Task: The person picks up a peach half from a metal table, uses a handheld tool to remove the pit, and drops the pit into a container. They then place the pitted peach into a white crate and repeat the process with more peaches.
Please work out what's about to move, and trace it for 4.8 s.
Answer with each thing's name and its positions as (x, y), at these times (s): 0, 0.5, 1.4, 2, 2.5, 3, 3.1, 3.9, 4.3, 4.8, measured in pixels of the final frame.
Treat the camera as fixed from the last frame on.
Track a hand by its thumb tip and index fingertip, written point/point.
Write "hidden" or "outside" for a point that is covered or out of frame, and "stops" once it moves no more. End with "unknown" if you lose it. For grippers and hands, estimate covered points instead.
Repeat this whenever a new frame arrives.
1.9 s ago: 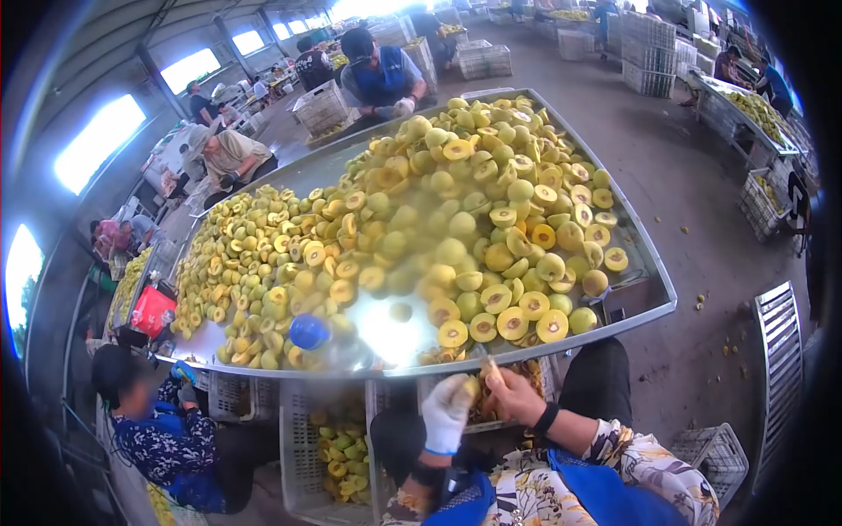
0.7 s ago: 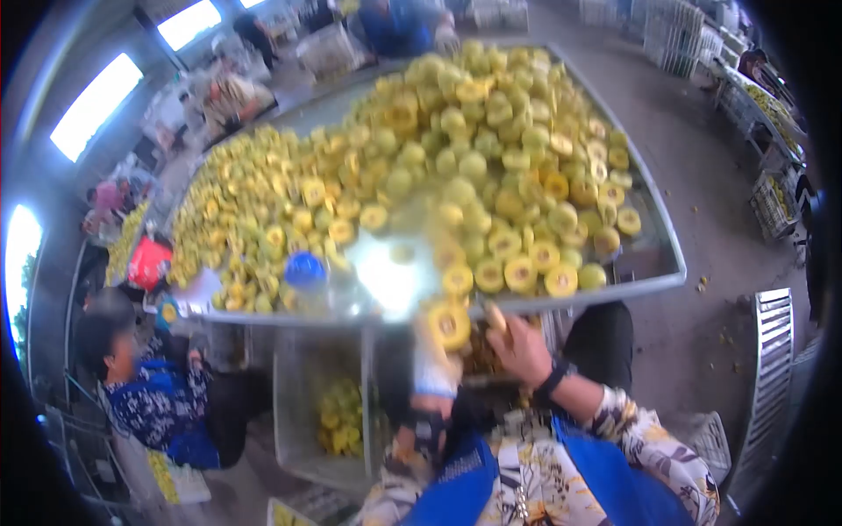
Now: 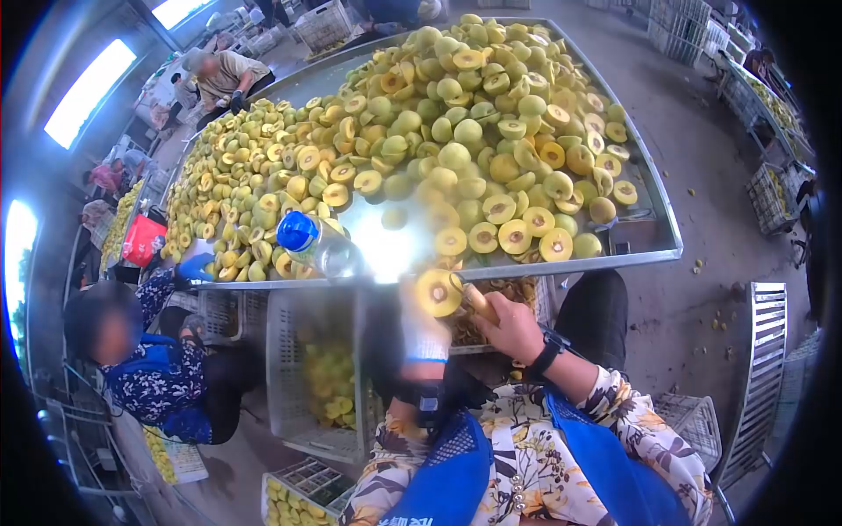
wooden-handled pitting tool: (475, 299) (492, 249) (492, 316) (489, 329) (488, 328) (480, 315) (486, 300) (470, 319) (463, 308) (466, 309)
yellow peach half: (438, 292) (431, 288) (468, 299) (482, 303) (481, 303) (462, 294) (455, 296) (462, 300) (457, 287) (460, 290)
left hand: (419, 282)/(435, 273) (436, 281)/(420, 268) (445, 283)/(460, 277) (464, 289)/(477, 291) (462, 289)/(473, 291) (461, 295)/(459, 286) (450, 286)/(446, 275) (447, 279)/(464, 282) (442, 271)/(451, 266) (450, 271)/(467, 282)
right hand: (477, 319)/(485, 302) (486, 271)/(499, 260) (494, 335)/(502, 322) (491, 347)/(499, 328) (489, 347)/(497, 327) (486, 336)/(489, 321) (489, 325)/(498, 310) (477, 343)/(481, 329) (467, 334)/(470, 308) (465, 335)/(466, 316)

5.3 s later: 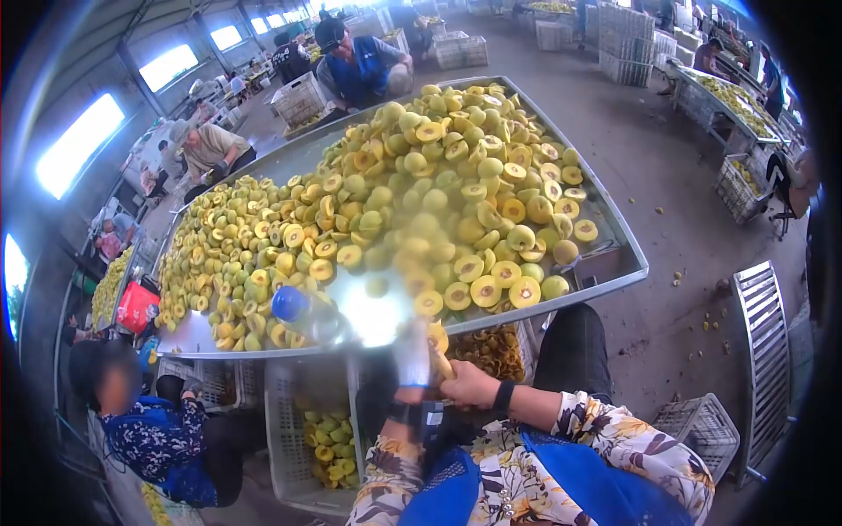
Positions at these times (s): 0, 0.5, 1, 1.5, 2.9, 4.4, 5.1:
wooden-handled pitting tool: (442, 363) (439, 369) (461, 363) (489, 320) (445, 368) (466, 375) (456, 315)
yellow peach half: (428, 304) (428, 304) (428, 304) (453, 296) (432, 345) hidden hidden
yellow peach half: (418, 283) (418, 283) (418, 283) (418, 283) (418, 283) (418, 271) (433, 341)
left hand: (418, 318)/(428, 324) (420, 325)/(429, 324) (368, 324)/(354, 320) (457, 317)/(437, 281) (409, 335)/(421, 329) (423, 279)/(414, 260) (413, 329)/(428, 322)
right hand: (441, 383)/(438, 379) (437, 389)/(432, 385) (457, 381)/(468, 373) (476, 337)/(475, 328) (450, 386)/(450, 373) (468, 395)/(478, 385) (443, 336)/(452, 311)

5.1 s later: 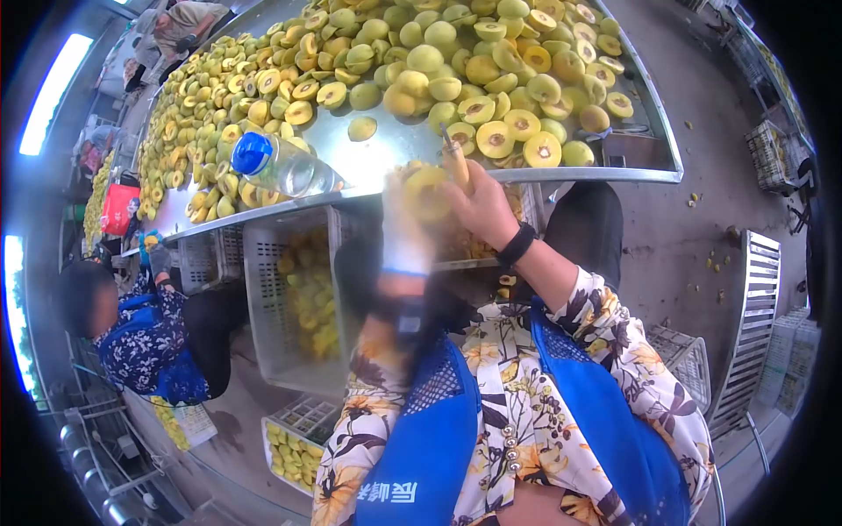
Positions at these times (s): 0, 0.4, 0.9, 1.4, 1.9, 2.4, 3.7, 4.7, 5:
wooden-handled pitting tool: (458, 163) (453, 208) (448, 200) (445, 196) (446, 214) (432, 215) (438, 233) (467, 237) (497, 215)
yellow peach half: (426, 193) (427, 188) (444, 241) (411, 193) (425, 197) (419, 188) (433, 201) hidden hidden
left hand: (400, 177)/(421, 169) (402, 185)/(410, 174) (417, 179)/(452, 192) (374, 178)/(404, 167) (415, 186)/(416, 175) (403, 181)/(414, 175) (408, 172)/(428, 175) (328, 206)/(306, 204) (464, 148)/(451, 133)
right hand: (439, 188)/(453, 157) (462, 235)/(469, 215) (441, 240)/(449, 197) (440, 220)/(452, 207) (458, 241)/(465, 233) (442, 242)/(440, 221) (436, 263)/(430, 256) (460, 257)/(461, 253) (484, 239)/(483, 236)

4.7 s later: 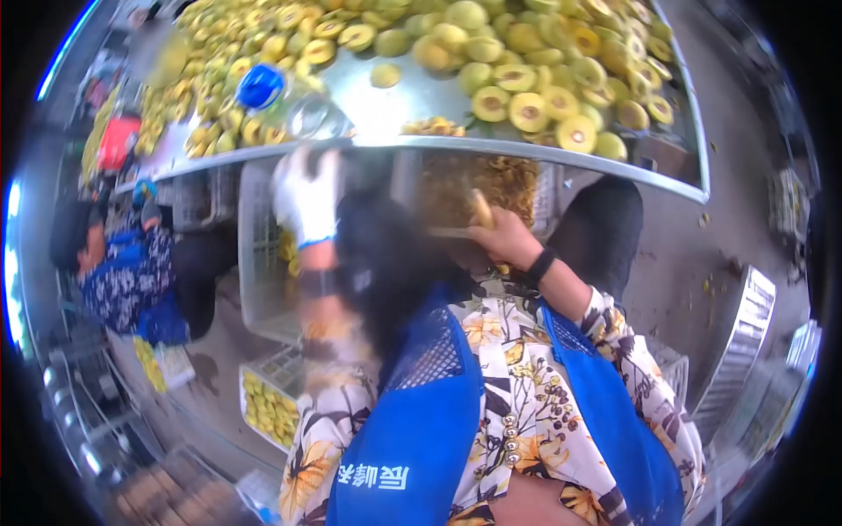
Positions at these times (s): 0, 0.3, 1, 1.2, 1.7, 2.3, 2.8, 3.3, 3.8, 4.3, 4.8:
wooden-handled pitting tool: (482, 209) (519, 193) (478, 157) (463, 182) (455, 192) (455, 212) (446, 204) (482, 220) (451, 171) (440, 198) (439, 202)
yellow peach half: (491, 104) (485, 100) (436, 162) (420, 168) (436, 164) (447, 175) (350, 173) hidden hidden hidden hidden
small greenish peach half: (385, 75) (385, 75) (385, 75) (385, 75) (385, 75) (385, 75) (385, 75) (380, 69) (410, 152) (379, 175) (423, 175)
left hand: (334, 153)/(311, 148) (494, 114)/(483, 96) (429, 160)/(434, 138) (391, 148)/(416, 140) (414, 149)/(426, 137) (436, 147)/(451, 151) (331, 156)/(349, 155) (397, 72)/(394, 61) (377, 120)/(412, 119) (334, 150)/(373, 145) (389, 146)/(421, 152)
right hand: (471, 229)/(472, 224) (501, 216)/(500, 212) (453, 171)/(459, 160) (454, 205)/(470, 181) (461, 222)/(474, 208) (451, 237)/(451, 227) (450, 243)/(443, 230) (479, 243)/(493, 230) (455, 197)/(469, 183) (447, 221)/(459, 206) (455, 231)/(463, 215)

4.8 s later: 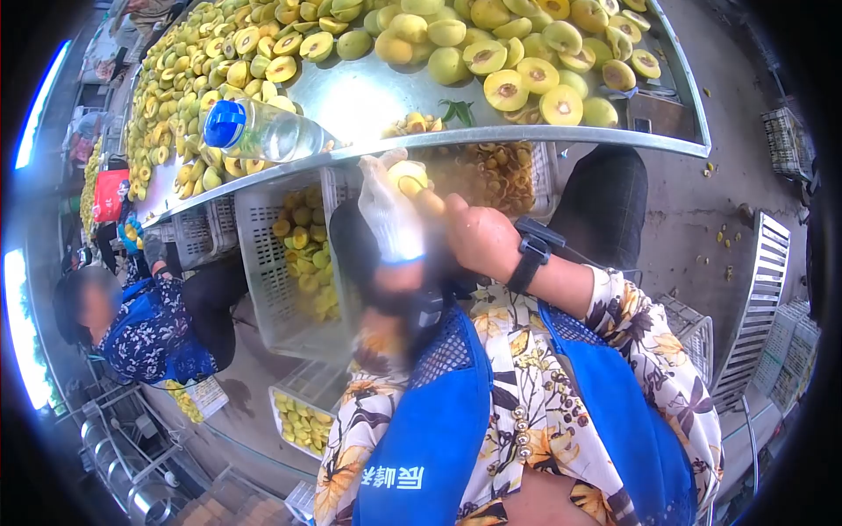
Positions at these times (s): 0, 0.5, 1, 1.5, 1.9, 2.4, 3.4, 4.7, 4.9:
wooden-handled pitting tool: (429, 204) (433, 212) (517, 185) (535, 120) (449, 164) (444, 188) (440, 209) (444, 211) (458, 199)
small greenish peach half: (407, 180) (383, 190) hidden hidden hidden hidden hidden hidden hidden
yellow peach half: (507, 89) (507, 89) (507, 89) (493, 124) (408, 155) (421, 168) (428, 175) hidden hidden
left hand: (363, 160)/(400, 157) (338, 169)/(371, 167) (489, 94)/(462, 72) (493, 120)/(476, 84) (371, 146)/(407, 130) (393, 141)/(420, 138) (397, 143)/(423, 148) (309, 182)/(293, 178) (364, 110)/(349, 94)
right hand: (450, 231)/(456, 213) (441, 247)/(429, 242) (510, 207)/(510, 195) (521, 135)/(528, 113) (446, 186)/(457, 165) (461, 219)/(465, 201) (445, 234)/(449, 207) (444, 243)/(446, 236) (456, 226)/(465, 218)

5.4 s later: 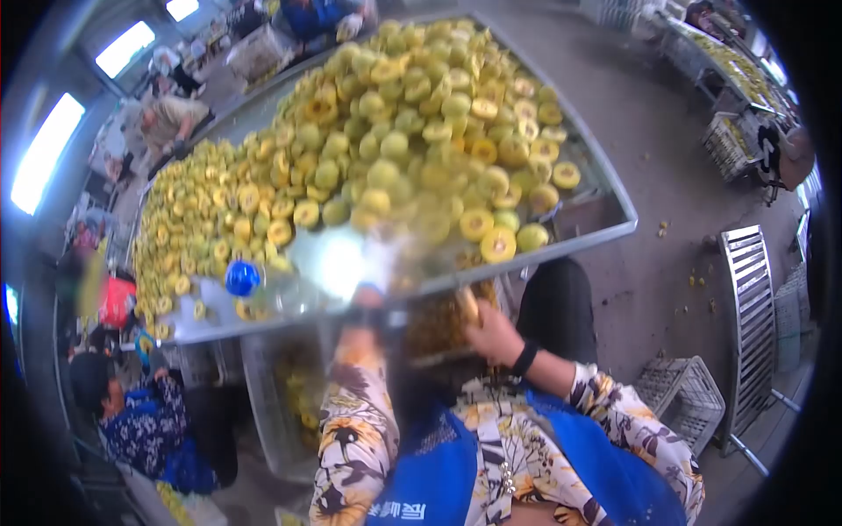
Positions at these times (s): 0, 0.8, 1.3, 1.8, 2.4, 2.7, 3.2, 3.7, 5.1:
wooden-handled pitting tool: (468, 304) (425, 314) (415, 337) (423, 348) (431, 342) (462, 309) (448, 262) (435, 288) (428, 325)
greenish peach half: (405, 241) (408, 295) (408, 317) (417, 320) hidden hidden hidden hidden hidden
yellow-green peach half: (434, 224) (434, 224) (434, 224) (434, 224) (434, 224) (431, 217) (428, 283) (408, 307) (409, 312)
left hand: (408, 242)/(397, 223) (399, 294)/(398, 283) (386, 301)/(394, 299) (394, 302)/(404, 302) (308, 315)/(291, 314) (443, 223)/(424, 210) (436, 300)/(423, 258) (389, 300)/(404, 290) (388, 303)/(392, 291)
right hand: (463, 322)/(468, 312) (439, 340)/(446, 329) (428, 361)/(430, 347) (426, 370)/(421, 359) (435, 358)/(436, 352) (458, 327)/(461, 319) (445, 275)/(438, 274) (424, 309)/(433, 288) (439, 344)/(444, 334)

